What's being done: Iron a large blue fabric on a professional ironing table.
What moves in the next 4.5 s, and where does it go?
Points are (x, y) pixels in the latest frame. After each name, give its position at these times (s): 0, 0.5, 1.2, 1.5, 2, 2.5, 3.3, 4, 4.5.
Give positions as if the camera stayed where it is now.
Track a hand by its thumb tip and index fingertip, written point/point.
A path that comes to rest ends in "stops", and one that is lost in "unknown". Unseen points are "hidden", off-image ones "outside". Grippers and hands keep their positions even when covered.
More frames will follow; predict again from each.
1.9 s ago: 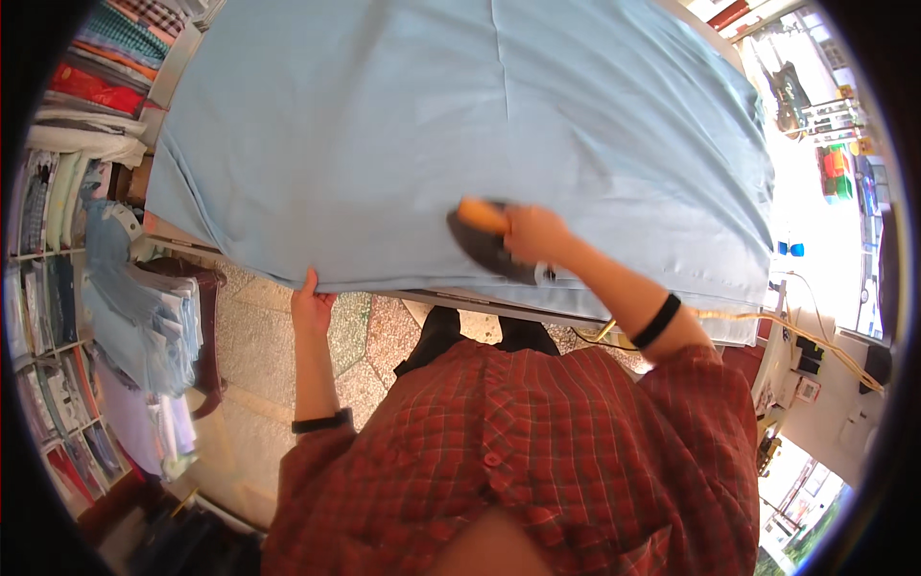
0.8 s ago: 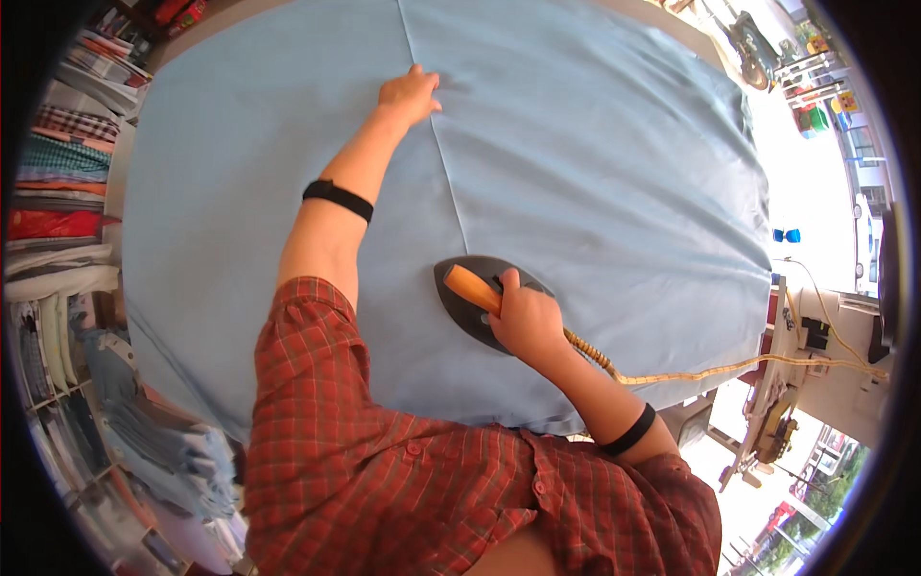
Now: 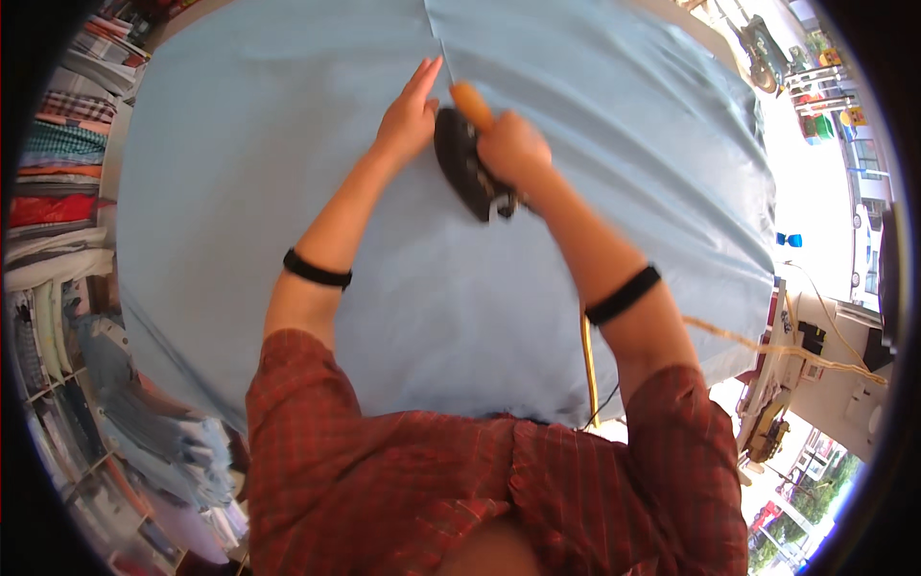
black steam iron with orange handle: (473, 161) (461, 203) (614, 306) (644, 248) (718, 309) (733, 334) (617, 395) (756, 307) (718, 353)
large light blue fabric: (446, 216) (432, 235) (501, 261) (555, 246) (624, 256) (627, 282) (609, 263) (596, 249) (636, 250)
left hand: (433, 105)/(437, 66) (409, 266)/(393, 228) (444, 276)/(429, 241) (575, 382)/(581, 349) (564, 383)/(566, 348) (570, 381)/(572, 349) unknown
right hand: (483, 138)/(496, 138) (477, 183)/(476, 184) (630, 286)/(631, 278) (650, 225)/(647, 218) (713, 298)/(712, 287) (739, 330)/(740, 318) (599, 382)/(597, 366) (761, 302)/(761, 299) (717, 347)/(721, 331)

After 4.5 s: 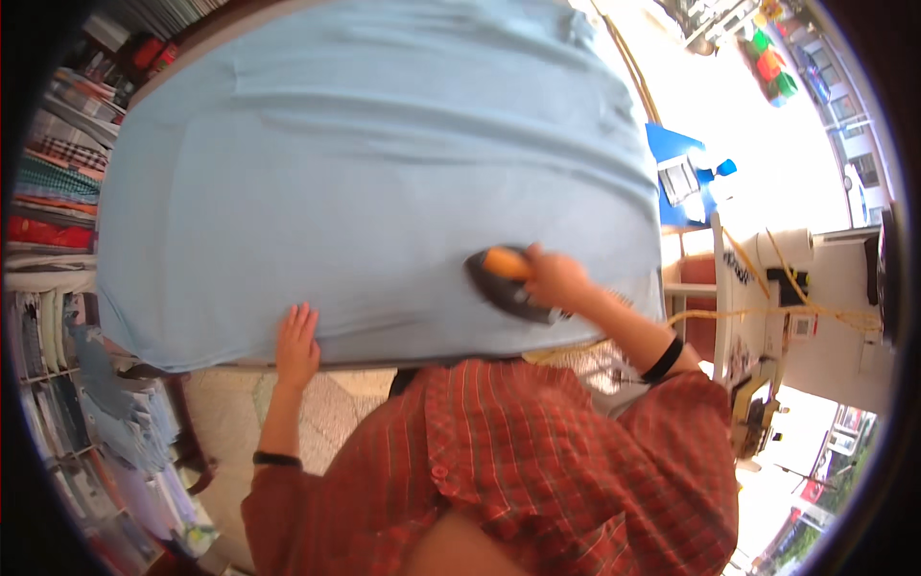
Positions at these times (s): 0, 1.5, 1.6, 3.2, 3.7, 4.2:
black steam iron with orange handle: (514, 282) (601, 269) stops
large light blue fabric: (381, 187) (277, 212) (267, 207) (289, 213) (259, 200) (260, 37)
left hand: (311, 338)/(314, 310) (250, 295)/(255, 289) (245, 291)/(252, 283) (229, 318)/(223, 335) (128, 341)/(129, 333) unknown
right hand: (532, 282)/(538, 262) (419, 338)/(407, 320) (366, 359)/(350, 336) (684, 122)/(661, 111) (580, 73)/(573, 68) (737, 58)/(724, 49)

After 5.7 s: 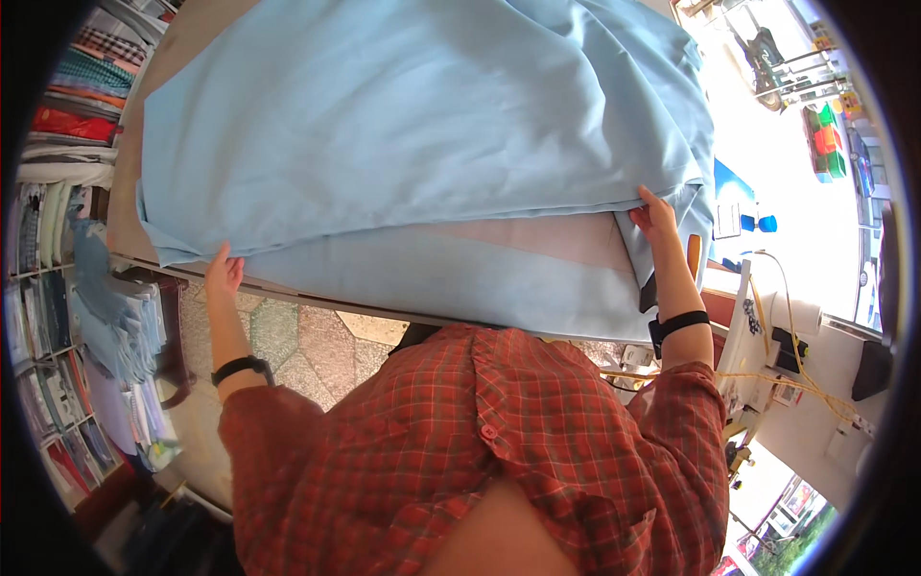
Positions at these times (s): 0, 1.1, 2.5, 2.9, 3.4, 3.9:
black steam iron with orange handle: (668, 281) (673, 279) (349, 238) (259, 247) (464, 218) (427, 222)
large light blue fabric: (432, 115) (451, 128) (373, 144) (359, 137) (386, 148) (409, 123)
left hand: (223, 239)/(227, 252) (257, 235)/(262, 239) (204, 246)/(208, 243) (223, 231)/(224, 234) (218, 232)/(219, 235) (316, 210)/(306, 183)
right hand: (638, 188)/(639, 193) (686, 250)/(686, 258) (389, 223)/(398, 212) (264, 230)/(269, 226) (493, 202)/(505, 195) (446, 210)/(455, 200)

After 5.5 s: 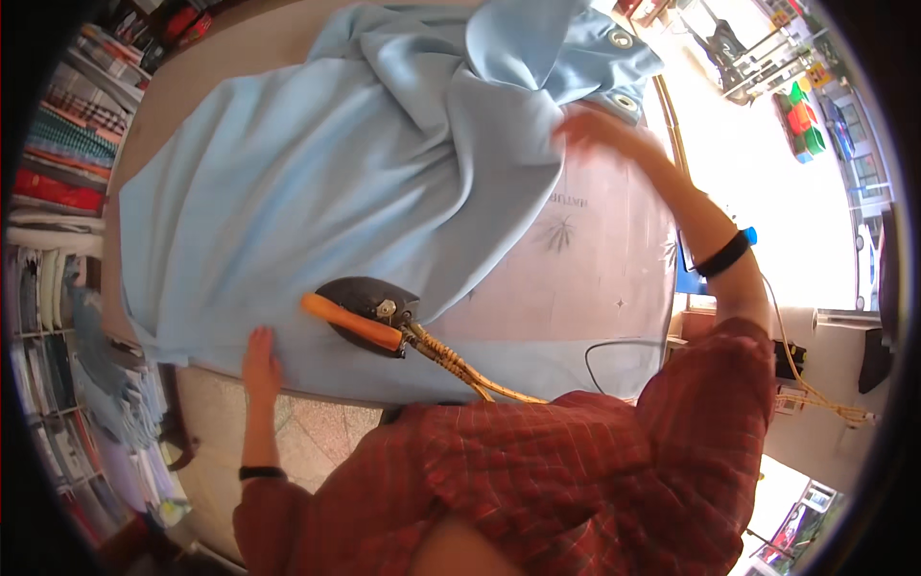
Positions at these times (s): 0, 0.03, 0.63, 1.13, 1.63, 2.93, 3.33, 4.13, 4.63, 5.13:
black steam iron with orange handle: (364, 315) (364, 315) (364, 315) (364, 315) (368, 322) (237, 332) (226, 340) (229, 339) (199, 367) (291, 297)
large light blue fabric: (367, 180) (361, 180) (316, 211) (367, 175) (308, 198) (257, 240) (239, 240) (259, 246) (277, 235) (303, 227)
left hand: (275, 362)/(267, 334) (269, 361)/(263, 333) (296, 347)/(298, 327) (372, 355)/(370, 340) (195, 325)/(182, 338) (155, 373)/(159, 360) (166, 375)/(175, 365) (176, 371)/(185, 370) (165, 379)/(169, 375) (157, 375)/(159, 379)
right hand: (572, 121)/(569, 120) (549, 178)/(552, 177) (527, 213)/(529, 203) (674, 138)/(681, 144) (409, 309)/(418, 271) (296, 298)/(292, 287) (279, 304)/(274, 288) (279, 302)/(275, 281) (225, 354)/(225, 341) (343, 267)/(353, 257)

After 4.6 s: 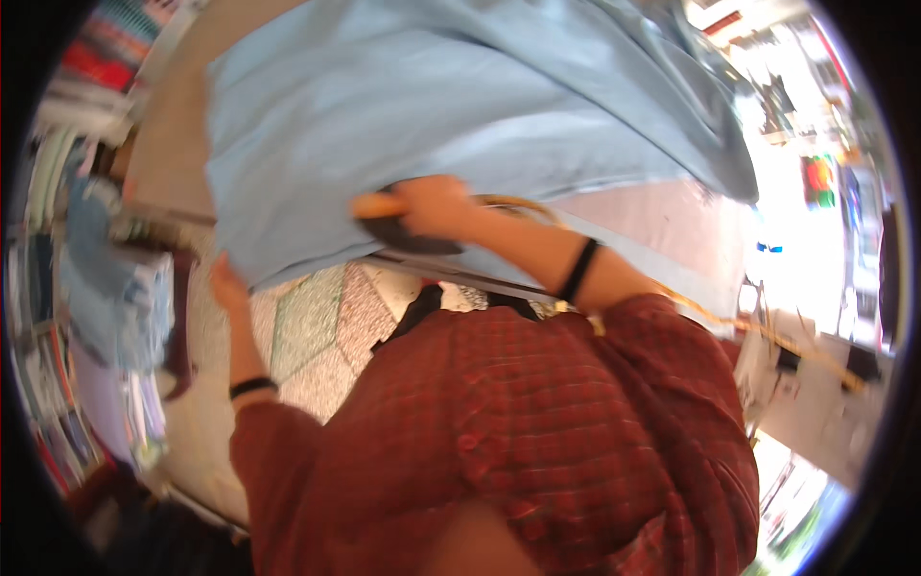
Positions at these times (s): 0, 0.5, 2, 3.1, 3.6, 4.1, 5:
black steam iron with orange handle: (406, 220) (594, 172) (698, 227) (719, 252) stops
large light blue fabric: (460, 115) (474, 121) (555, 123) hidden (602, 110) (572, 123) (599, 124)
left hand: (220, 260)/(223, 256) (210, 250)/(208, 259) (441, 205)/(441, 160) (618, 169)/(628, 135) (636, 220)/(643, 197) (646, 256)/(646, 224) (317, 170)/(316, 133)
right hand: (413, 219)/(410, 203) (606, 167)/(606, 162) (704, 227)/(704, 225) unknown

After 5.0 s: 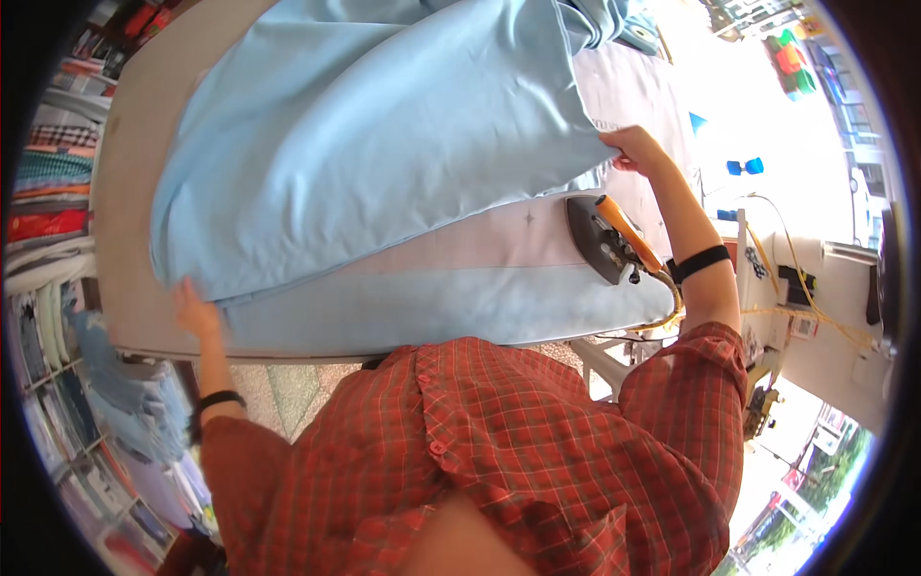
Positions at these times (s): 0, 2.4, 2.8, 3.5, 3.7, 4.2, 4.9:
black steam iron with orange handle: (607, 239) (607, 239) (607, 239) (607, 239) (607, 239) (631, 255) (539, 218)
large light blue fabric: (389, 144) (205, 20) (322, 37) (350, 150) (346, 150) (379, 148) (356, 169)
right hand: (605, 137)/(607, 141) (793, 18)/(787, 17) (704, 81)/(702, 69) (616, 182)/(621, 190) (613, 201)/(619, 198) (646, 246)/(650, 235) (561, 210)/(560, 196)

